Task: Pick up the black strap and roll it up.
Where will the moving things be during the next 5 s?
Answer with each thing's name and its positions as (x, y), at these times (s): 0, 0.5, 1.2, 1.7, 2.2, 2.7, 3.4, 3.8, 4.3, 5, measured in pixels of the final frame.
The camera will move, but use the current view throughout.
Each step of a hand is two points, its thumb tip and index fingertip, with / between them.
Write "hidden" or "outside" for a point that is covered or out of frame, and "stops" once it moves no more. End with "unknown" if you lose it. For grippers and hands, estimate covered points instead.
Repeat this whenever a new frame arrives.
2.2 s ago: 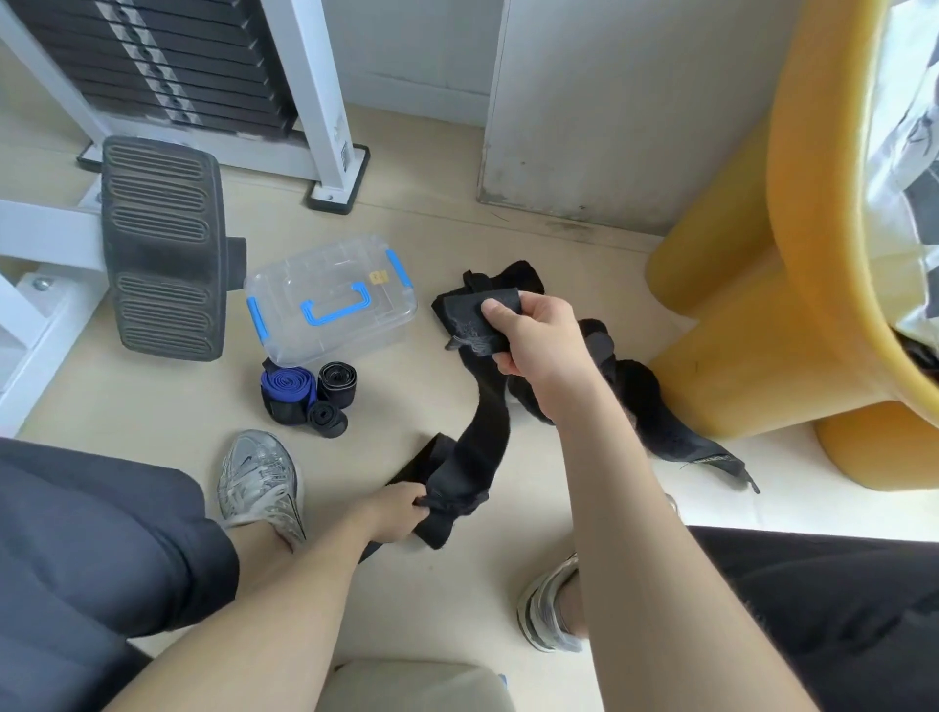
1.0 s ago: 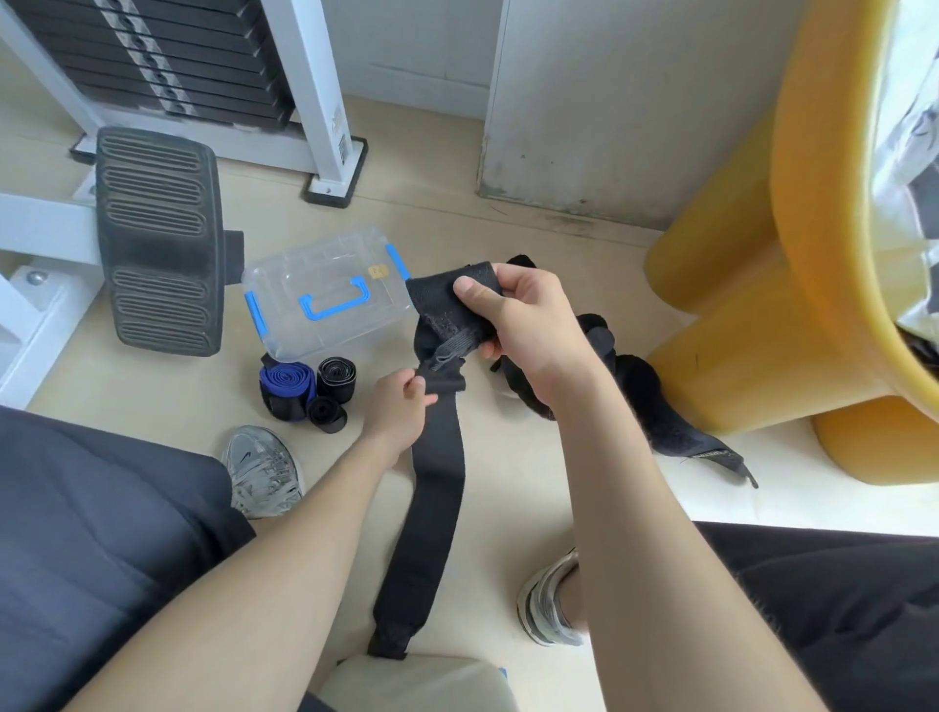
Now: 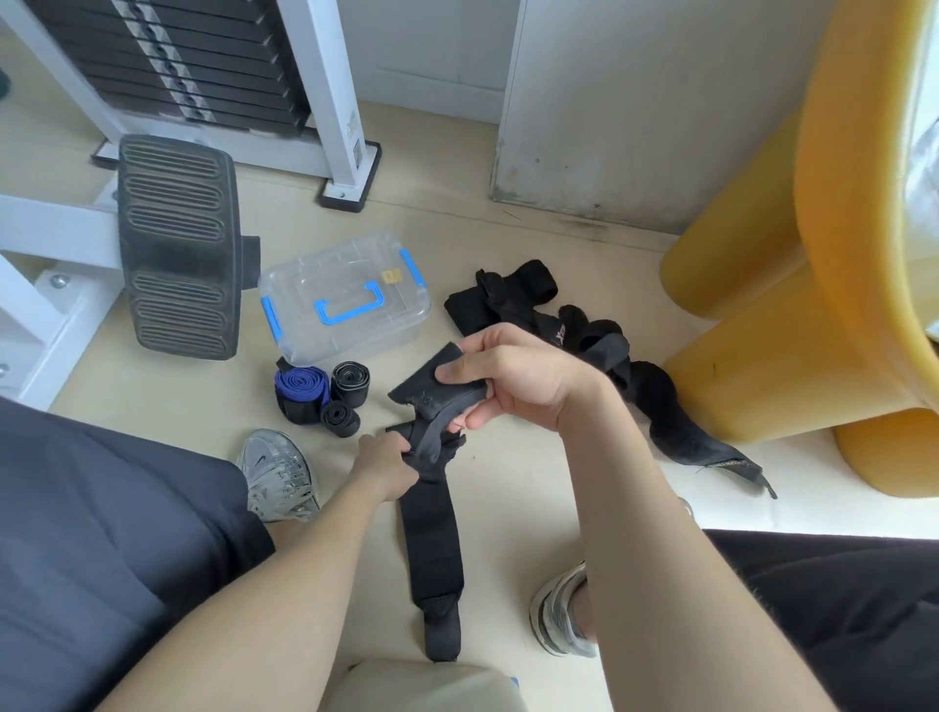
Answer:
left hand: (406, 475)/(405, 456) (432, 342)/(436, 339) (427, 325)/(429, 320) (422, 327)/(438, 308) (431, 326)/(419, 327) (436, 350)/(437, 326) (437, 342)/(442, 339) (435, 354)/(440, 341) (432, 349)/(439, 352) (424, 358)/(451, 355)
right hand: (440, 381)/(438, 392) (446, 348)/(449, 364) (458, 321)/(457, 321) (457, 323)/(448, 311) (456, 344)/(459, 331) (449, 356)/(451, 336) (453, 345)/(456, 340) (448, 352)/(451, 356) (443, 372)/(445, 356) (463, 362)/(455, 348)

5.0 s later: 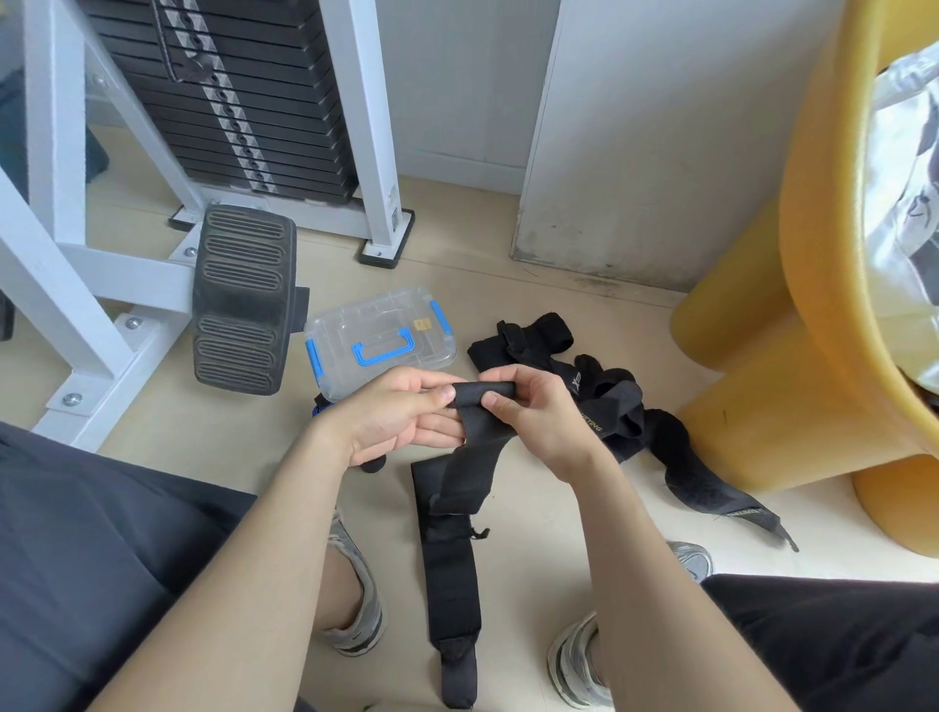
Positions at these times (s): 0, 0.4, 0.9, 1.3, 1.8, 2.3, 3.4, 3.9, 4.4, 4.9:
left hand: (455, 394)/(478, 392) (455, 392)/(470, 394) (460, 411)/(459, 392) (464, 414)/(467, 408) (456, 444)/(468, 415) (456, 424)/(461, 409) (451, 443)/(457, 419) (450, 438)/(453, 417) (435, 447)/(446, 416) (432, 456)/(442, 425)
right hand: (488, 399)/(482, 386) (484, 403)/(467, 396) (477, 394)/(468, 386) (468, 424)/(472, 407) (470, 421)/(466, 415) (465, 431)/(463, 418) (467, 412)/(458, 429) (459, 437)/(463, 417) (452, 430)/(454, 422) (449, 439)/(452, 426)

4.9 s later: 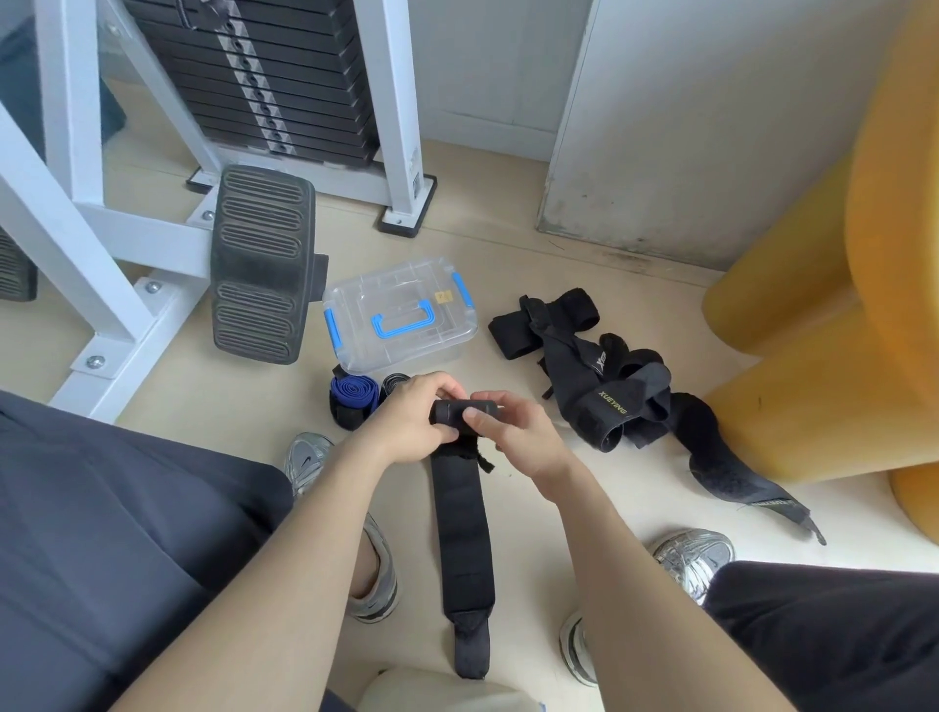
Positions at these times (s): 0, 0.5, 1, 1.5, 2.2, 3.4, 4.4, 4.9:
black wrist strap: (459, 492) (459, 489) (456, 475) (463, 450) (471, 426) (465, 406) (475, 394) (471, 380)
left hand: (451, 433)/(463, 402) (454, 427)/(459, 410) (445, 402)/(453, 395) (450, 371)/(461, 353) (462, 345)/(466, 318) (474, 352)/(492, 308) (479, 327)/(487, 321) (468, 307)/(480, 311)
right hand: (470, 417)/(473, 404) (494, 393)/(482, 407) (471, 453)/(461, 412) (457, 389)/(475, 413) (469, 349)/(470, 351) (486, 318)/(469, 331) (493, 323)/(479, 309) (481, 324)/(477, 312)

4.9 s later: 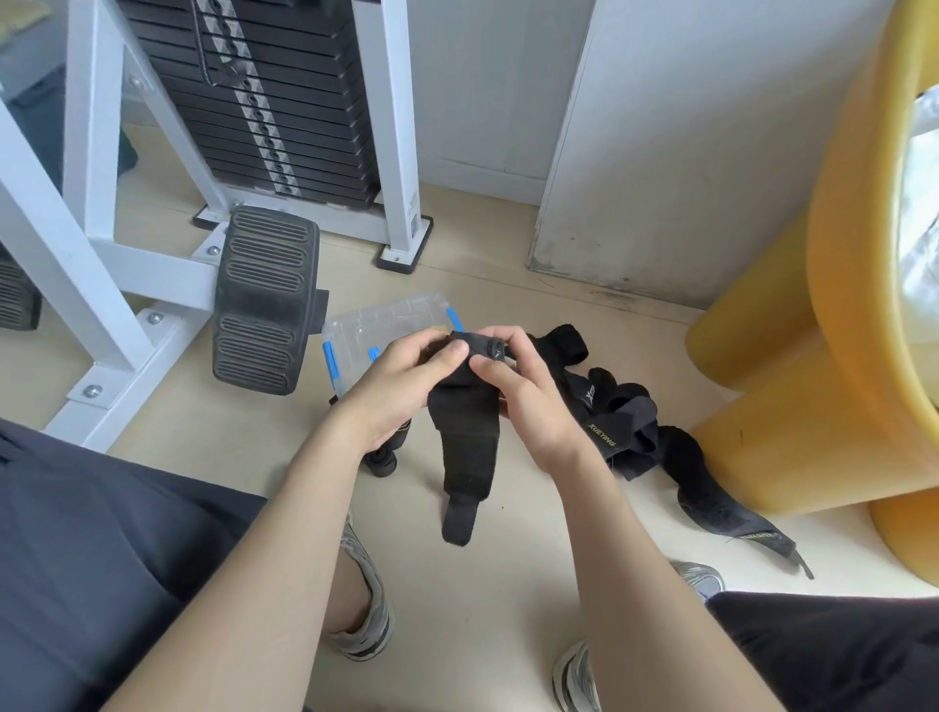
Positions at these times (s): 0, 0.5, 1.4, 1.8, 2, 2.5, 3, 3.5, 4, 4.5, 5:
black wrist strap: (467, 411) (475, 404) (467, 405) (478, 395) (485, 395) (503, 415) (484, 387) (489, 391) (462, 399) (480, 372) (474, 376)
left hand: (464, 342)/(475, 346) (465, 342)/(480, 351) (469, 366)/(470, 352) (444, 392)/(469, 335) (440, 413)/(478, 345) (472, 410)/(473, 408) (472, 387)/(466, 373) (488, 370)/(471, 360) (430, 353)/(452, 334) (474, 356)/(485, 331) (446, 385)/(479, 353)
right hand: (476, 358)/(472, 347) (481, 347)/(484, 344) (479, 345)/(468, 341) (484, 399)/(494, 357) (491, 381)/(498, 362) (525, 357)/(490, 359) (508, 384)/(534, 341) (513, 371)/(481, 365) (444, 420)/(447, 359) (468, 373)/(503, 352) (515, 387)/(476, 366)

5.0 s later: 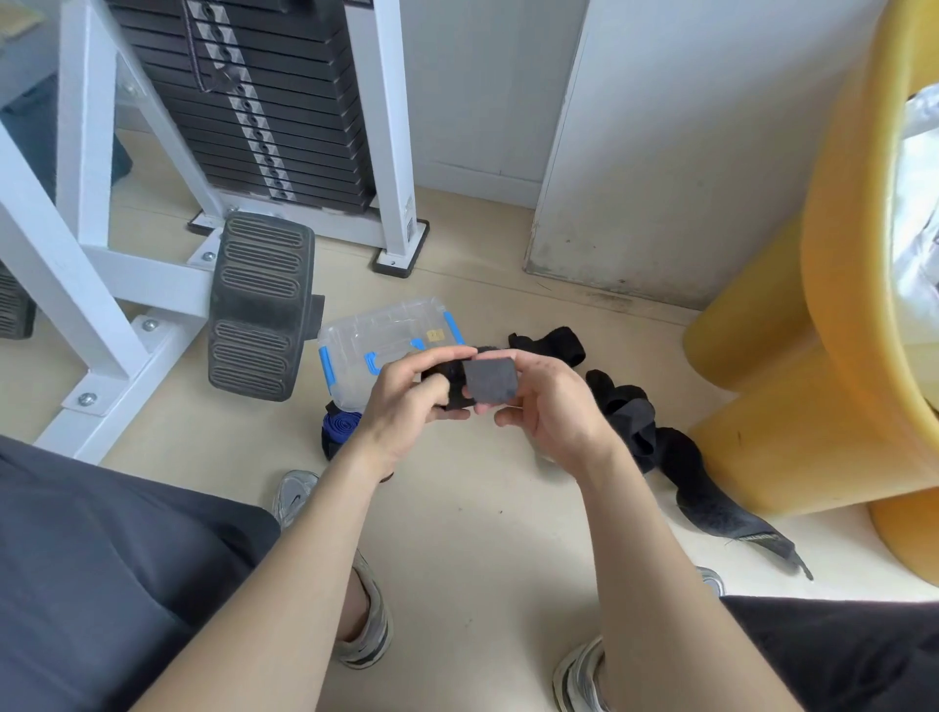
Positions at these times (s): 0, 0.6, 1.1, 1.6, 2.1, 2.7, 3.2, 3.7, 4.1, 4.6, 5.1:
black wrist strap: (469, 382) (477, 393) (487, 411) (488, 421) (463, 442) (428, 457) (413, 437) (411, 440) stops
black strap with yellow lettering: (628, 420) (628, 420) (628, 420) (628, 420) (628, 420) (602, 429) (596, 396) (533, 459) (484, 515) (469, 515) (460, 495)
long black strap with thumb loop: hidden hidden hidden hidden (551, 387) (551, 387) (551, 387) (551, 387) (551, 387) (551, 387) (525, 447)
left hand: (441, 391)/(475, 358) (496, 429)/(484, 361) (470, 379)/(491, 390) (481, 405)/(484, 396) (477, 468)/(466, 433) (433, 474)/(417, 444) (428, 472)/(423, 443) (505, 373)/(511, 371) (455, 408)/(452, 425) (454, 467)/(445, 485) (451, 459)/(446, 473)
right hand: (511, 392)/(472, 372) (490, 377)/(485, 392) (482, 392)/(496, 388) (489, 395)/(494, 404) (470, 453)/(486, 441) (591, 474)/(603, 473) (606, 407)/(608, 409) (508, 401)/(519, 399) (499, 563)/(498, 579) (544, 529)/(534, 498) (509, 550)/(522, 541)

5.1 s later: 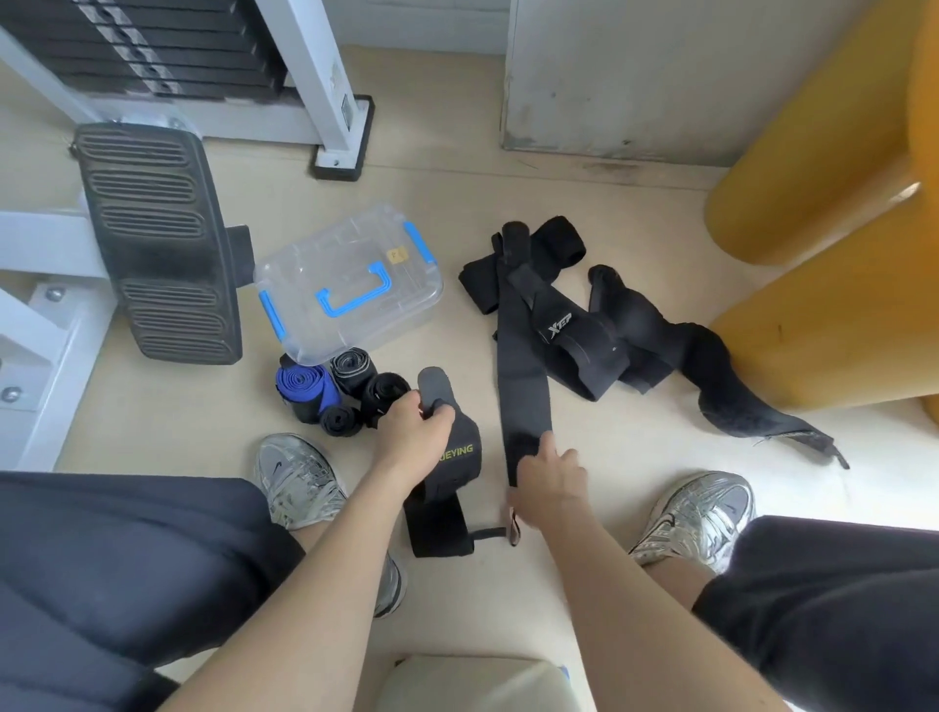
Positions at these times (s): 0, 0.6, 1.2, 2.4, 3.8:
black strap with yellow lettering: (443, 470) (436, 466) (441, 490) (413, 481) (426, 453)
long black strap with thumb loop: (522, 374) (511, 369) (537, 258) (522, 322) (510, 273)
black strap with white logo: (575, 338) (575, 338) (562, 368) (577, 383) (642, 500)
left hand: (438, 405)/(434, 420) (426, 405)/(425, 414) (443, 356)/(438, 344) (483, 320)/(486, 327) (444, 267)/(463, 324)
right hand: (516, 484)/(531, 470) (536, 473)/(546, 449) (570, 267)/(540, 272) (585, 341)/(565, 311) (541, 289)/(526, 292)

